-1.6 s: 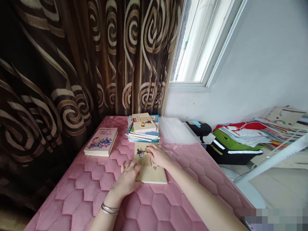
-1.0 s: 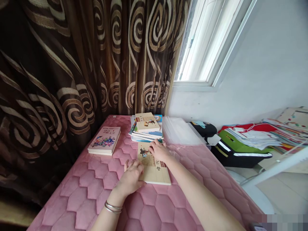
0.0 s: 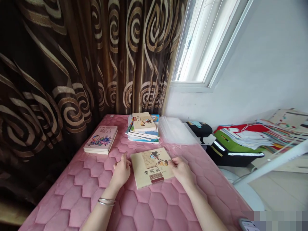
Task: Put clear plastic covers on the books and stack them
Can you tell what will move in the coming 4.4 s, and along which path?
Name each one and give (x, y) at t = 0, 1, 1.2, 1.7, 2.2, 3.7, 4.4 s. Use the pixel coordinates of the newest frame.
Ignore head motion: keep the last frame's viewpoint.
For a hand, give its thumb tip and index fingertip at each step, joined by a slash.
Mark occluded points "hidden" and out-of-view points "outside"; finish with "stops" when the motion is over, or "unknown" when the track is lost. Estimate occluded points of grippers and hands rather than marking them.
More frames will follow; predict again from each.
beige illustrated book: (152, 166) (149, 159) stops
left hand: (126, 165)/(128, 153) (133, 164)/(140, 163) (140, 171)/(148, 172) (145, 173)/(147, 174) (128, 170)/(132, 171) (132, 171)/(136, 171) (147, 175)/(147, 168)
right hand: (171, 161)/(171, 162) (169, 162)/(167, 163) (159, 168)/(157, 170) (151, 172)/(149, 173) (171, 173)/(166, 171) (169, 174)/(166, 168) (150, 174)/(153, 169)

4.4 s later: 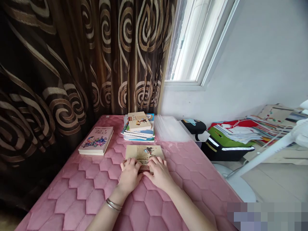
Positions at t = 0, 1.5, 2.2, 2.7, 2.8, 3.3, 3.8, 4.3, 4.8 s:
left hand: (142, 174)/(142, 167) (123, 163)/(123, 157) (138, 171)/(139, 163) (143, 182)/(145, 176) (140, 183)/(144, 176) (130, 183)/(138, 175) (145, 183)/(149, 179) (133, 181)/(139, 178) (145, 180)/(145, 174)
right hand: (145, 173)/(148, 168) (151, 157)/(157, 158) (155, 159)/(159, 164) (146, 182)/(146, 177) (149, 181)/(148, 177) (164, 179)/(156, 177) (148, 182)/(149, 176) (164, 180)/(157, 176) (161, 176)/(158, 175)

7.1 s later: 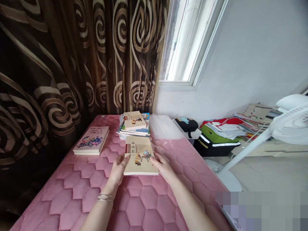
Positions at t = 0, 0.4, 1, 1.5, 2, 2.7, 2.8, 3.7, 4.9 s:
beige illustrated book: (141, 155) (140, 158) (142, 150) (142, 151) (147, 163) (143, 152) (142, 149) (120, 156) (93, 140)
left hand: (130, 155)/(128, 154) (129, 156)/(127, 156) (132, 158)/(129, 151) (131, 159)/(130, 153) (129, 163)/(131, 155) (130, 158)/(130, 155) (130, 158)/(130, 155) unknown

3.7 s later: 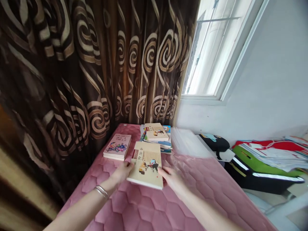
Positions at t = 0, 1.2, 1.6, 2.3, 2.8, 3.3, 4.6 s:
beige illustrated book: (146, 164) (120, 145) (119, 145) (119, 142) stops
right hand: (157, 167)/(156, 172) (125, 146)/(126, 149) (124, 146)/(125, 150) (135, 157)/(135, 162) (171, 179)/(163, 172) (195, 151)/(197, 149) unknown

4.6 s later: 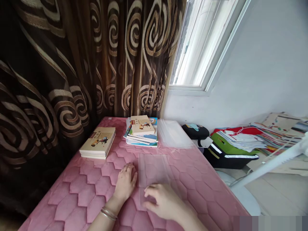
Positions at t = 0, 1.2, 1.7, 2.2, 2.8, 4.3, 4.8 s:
left hand: (134, 172)/(136, 168) (136, 174)/(135, 170) (112, 179)/(115, 167) unknown

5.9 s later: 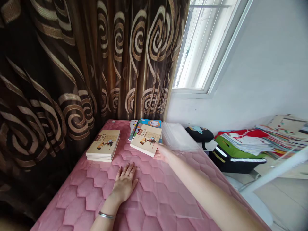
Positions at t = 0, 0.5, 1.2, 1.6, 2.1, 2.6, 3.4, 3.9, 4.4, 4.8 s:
beige illustrated book: (146, 139) (150, 141) (174, 181) (174, 180) (177, 182) stops
right hand: (152, 144)/(151, 148) (158, 142)/(155, 144) (182, 183)/(183, 192) (182, 172)/(185, 180) (184, 174)/(187, 183) (185, 175)/(186, 180) (185, 174)/(185, 180) (184, 174)/(186, 181) (183, 178)/(187, 184) (180, 178)/(182, 184)

